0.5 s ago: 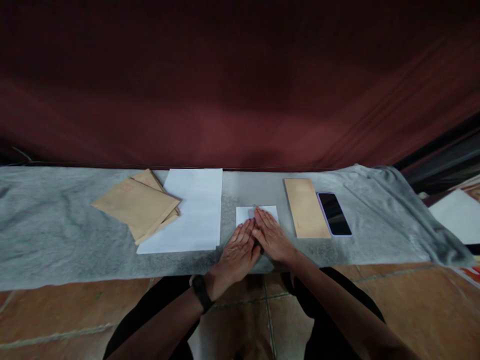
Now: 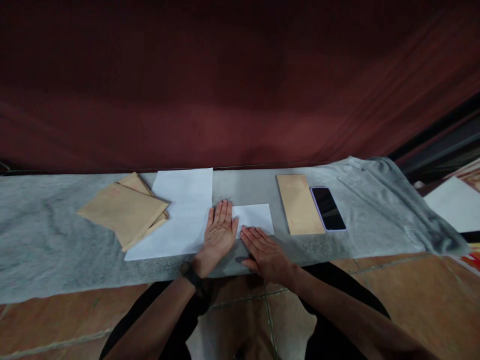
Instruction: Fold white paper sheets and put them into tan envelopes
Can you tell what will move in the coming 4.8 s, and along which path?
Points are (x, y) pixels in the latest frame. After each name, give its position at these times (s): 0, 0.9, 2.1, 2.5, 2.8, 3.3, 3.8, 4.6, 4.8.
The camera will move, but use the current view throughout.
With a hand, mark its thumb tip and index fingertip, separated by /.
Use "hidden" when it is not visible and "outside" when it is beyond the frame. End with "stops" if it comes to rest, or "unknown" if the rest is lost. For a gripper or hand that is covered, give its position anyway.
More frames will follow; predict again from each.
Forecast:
left hand: (236, 221)/(233, 203) (255, 224)/(253, 206) (239, 231)/(246, 225) (233, 210)/(233, 205) (231, 213)/(237, 206) (247, 230)/(249, 211) (242, 229)/(234, 210) (246, 238)/(242, 217) (245, 233)/(237, 212)
right hand: (243, 262)/(241, 236) (249, 264)/(254, 234) (264, 232)/(258, 220) (266, 210)/(265, 216) (268, 212)/(266, 207) (248, 228)/(248, 211) (255, 230)/(263, 209) (254, 232)/(258, 211) (257, 228)/(261, 209)

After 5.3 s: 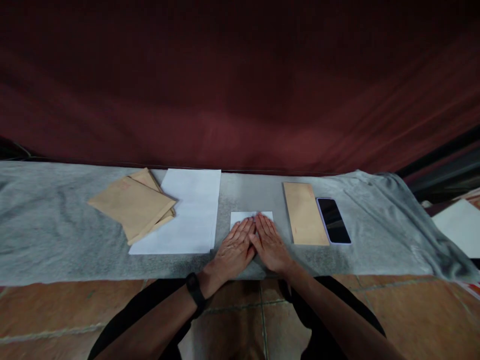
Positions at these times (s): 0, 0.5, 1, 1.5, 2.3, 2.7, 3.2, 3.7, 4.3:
tan envelope: (133, 205) (133, 205) (133, 205) (133, 205) (125, 208) (201, 219) (220, 231) (231, 236) (233, 230)
left hand: (253, 246)/(257, 225) (253, 247)/(254, 226) (251, 266)/(254, 238) (217, 227)/(222, 216) (160, 213)/(159, 213) (234, 227)/(237, 228) (255, 243)/(254, 211) (243, 260)/(248, 216) (244, 247)/(251, 211)
right hand: (250, 238)/(253, 218) (254, 237)/(261, 217) (262, 237)/(270, 217) (251, 242)/(254, 220) (245, 245)/(245, 227) (245, 230)/(240, 218) (254, 235)/(245, 226) (257, 232)/(253, 227) (262, 224)/(261, 217)

